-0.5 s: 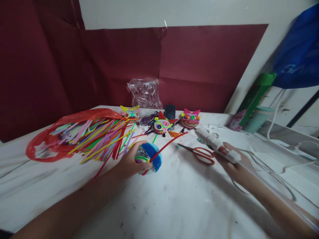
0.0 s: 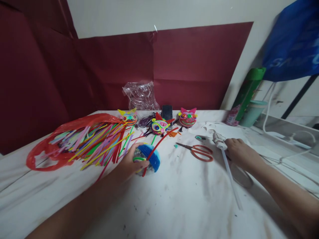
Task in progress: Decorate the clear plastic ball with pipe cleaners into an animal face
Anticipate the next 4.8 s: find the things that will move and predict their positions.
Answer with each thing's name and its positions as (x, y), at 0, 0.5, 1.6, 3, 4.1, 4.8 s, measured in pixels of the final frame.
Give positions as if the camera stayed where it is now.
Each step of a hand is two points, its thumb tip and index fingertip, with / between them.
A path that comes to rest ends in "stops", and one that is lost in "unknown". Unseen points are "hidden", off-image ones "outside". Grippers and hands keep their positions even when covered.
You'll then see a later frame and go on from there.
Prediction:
red pipe cleaner: (158, 144) (158, 145) (152, 162) (151, 164) (152, 162) (152, 161)
right hand: (227, 149)/(226, 149) (229, 149)/(232, 150) (156, 165)/(154, 167) (154, 170)/(151, 173) (153, 169)/(148, 163) (157, 164)/(155, 167)

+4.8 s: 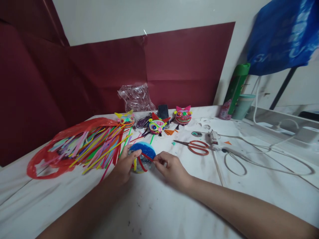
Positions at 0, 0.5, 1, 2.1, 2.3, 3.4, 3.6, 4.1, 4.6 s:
clear plastic ball with blue and colored trim: (142, 157) (144, 158) (145, 165) (147, 152) stops
red pipe cleaner: (151, 159) (152, 158) (154, 166) (159, 150) stops
left hand: (141, 150)/(138, 146) (140, 149)/(143, 151) (140, 149)/(148, 154) (149, 167)/(141, 140) (149, 164)/(143, 142) (146, 163)/(140, 142) (147, 162)/(140, 143) (148, 166)/(139, 143) (147, 162)/(142, 143)
right hand: (156, 162)/(154, 164) (155, 160)/(157, 161) (154, 163)/(147, 151) (154, 156)/(161, 153) (154, 155)/(162, 154) (154, 157)/(162, 156) stops

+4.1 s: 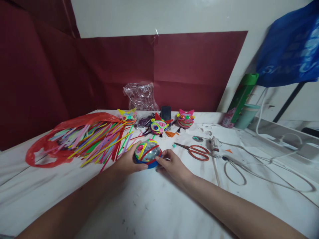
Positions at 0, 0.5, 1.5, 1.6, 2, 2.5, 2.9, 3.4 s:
left hand: (147, 166)/(140, 141) (147, 162)/(143, 142) (145, 161)/(144, 143) (146, 161)/(144, 143) (145, 161)/(144, 143) (149, 162)/(145, 146) stops
right hand: (154, 156)/(162, 157) (154, 157)/(162, 157) (154, 159)/(159, 152) (154, 160)/(158, 150) (155, 161)/(158, 150) (152, 163)/(155, 150) stops

